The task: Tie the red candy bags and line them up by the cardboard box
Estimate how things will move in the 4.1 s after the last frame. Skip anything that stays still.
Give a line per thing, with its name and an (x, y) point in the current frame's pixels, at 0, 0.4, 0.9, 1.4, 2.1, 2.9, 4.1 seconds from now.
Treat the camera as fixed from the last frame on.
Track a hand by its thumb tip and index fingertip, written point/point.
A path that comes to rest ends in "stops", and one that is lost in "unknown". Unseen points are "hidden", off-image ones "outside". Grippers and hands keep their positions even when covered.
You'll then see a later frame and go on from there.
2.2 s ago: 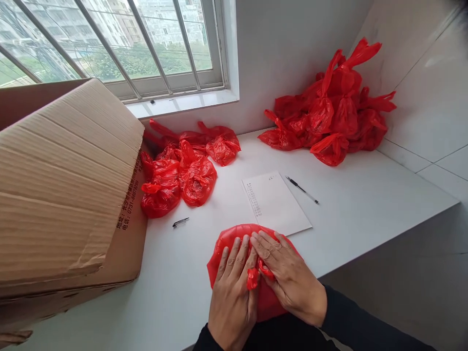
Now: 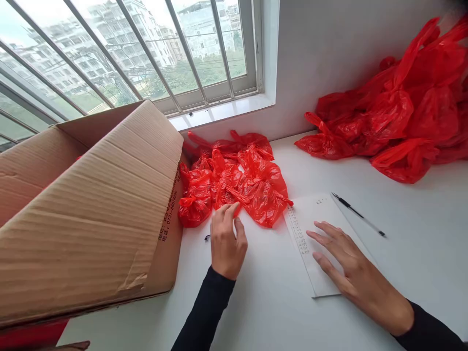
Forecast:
black pen cap: (208, 237) (242, 238) (353, 215) (359, 221) stops
red plastic candy bag: (323, 144) (323, 144) (323, 144) (315, 135) (294, 240) (289, 312) (290, 328)
left hand: (237, 217)/(238, 202) (246, 244)/(245, 239) (274, 200)/(273, 183) (268, 204)/(269, 184) (290, 243)/(291, 221) (291, 322)/(292, 309) (252, 320)/(247, 316)
right hand: (319, 256)/(307, 234) (294, 260)/(284, 252) (340, 211)/(354, 222) (323, 130)/(329, 126) (312, 229)/(306, 229) (347, 295)/(325, 257) (352, 303)/(350, 312)

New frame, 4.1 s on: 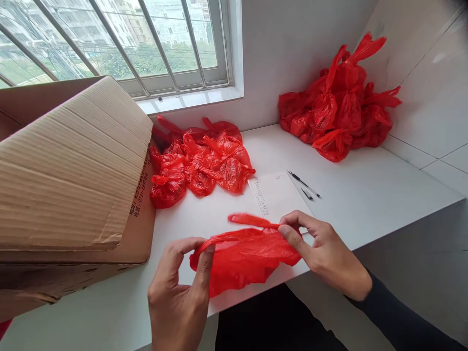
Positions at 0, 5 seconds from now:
red plastic candy bag: (245, 258) (211, 279)
left hand: (212, 244)/(210, 246) (192, 264)/(202, 258)

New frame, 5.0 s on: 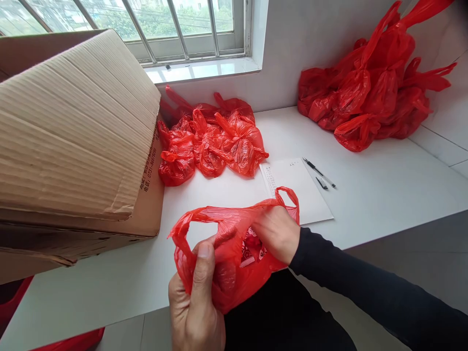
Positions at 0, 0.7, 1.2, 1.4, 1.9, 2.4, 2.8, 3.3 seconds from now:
red plastic candy bag: (235, 255) (233, 257) (234, 255) (233, 252) (243, 255) (239, 259) (245, 259) (243, 252)

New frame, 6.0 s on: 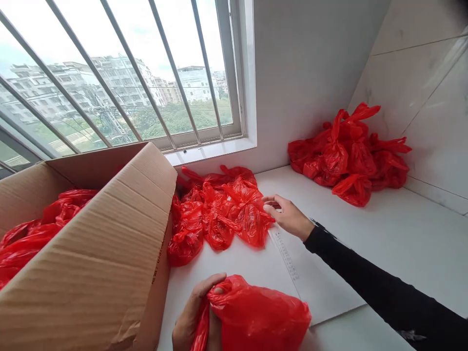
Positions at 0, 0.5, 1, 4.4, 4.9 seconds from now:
red plastic candy bag: (256, 317) hidden hidden (250, 182) (250, 182)
red plastic candy bag: (333, 159) (333, 159) (333, 159) (330, 147) (331, 150)
right hand: (264, 205)/(261, 203) (237, 177)/(239, 174) (242, 253)/(230, 255) (334, 129)/(338, 125) (333, 129)/(337, 125)

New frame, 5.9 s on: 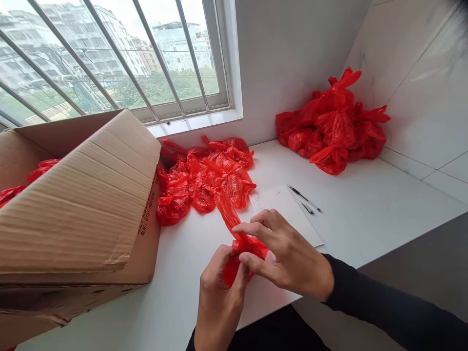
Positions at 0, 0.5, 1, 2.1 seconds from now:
red plastic candy bag: (245, 255) (252, 268) (246, 259) (251, 257)
left hand: (246, 258)/(247, 261) (244, 262)/(245, 265) (218, 268)/(220, 257) (212, 263)/(202, 253)
right hand: (247, 254)/(238, 242) (265, 213)/(262, 208) (273, 231)/(273, 235) (299, 227)/(297, 223)

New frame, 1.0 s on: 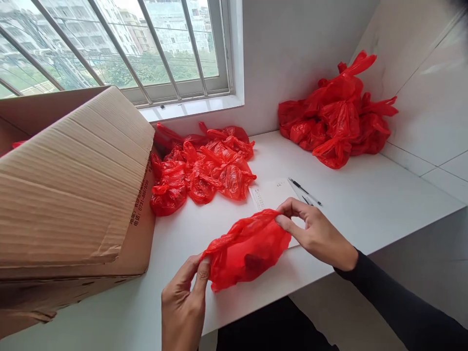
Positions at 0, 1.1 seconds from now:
left hand: (216, 260)/(218, 248) (210, 256)/(200, 245)
right hand: (274, 223)/(275, 226) (305, 220)/(303, 215)

